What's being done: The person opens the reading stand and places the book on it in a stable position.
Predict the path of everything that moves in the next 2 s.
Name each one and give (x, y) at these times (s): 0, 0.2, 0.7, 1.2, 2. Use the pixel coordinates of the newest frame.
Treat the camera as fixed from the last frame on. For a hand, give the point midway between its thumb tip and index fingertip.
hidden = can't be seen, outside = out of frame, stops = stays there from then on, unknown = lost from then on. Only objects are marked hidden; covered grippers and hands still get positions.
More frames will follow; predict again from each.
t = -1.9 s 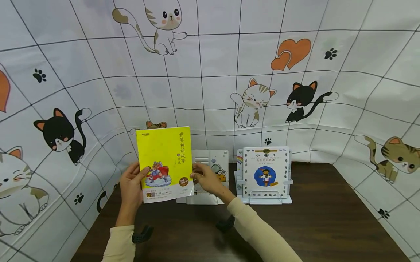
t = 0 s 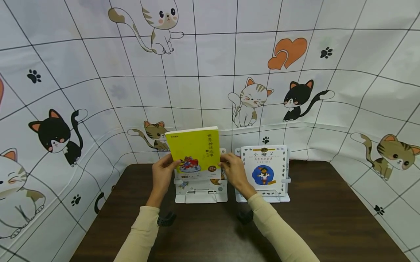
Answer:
yellow book: (195, 156) (195, 157) (198, 159) (198, 161) (199, 167)
left hand: (178, 156) (178, 157) (180, 158) (179, 159) (177, 165)

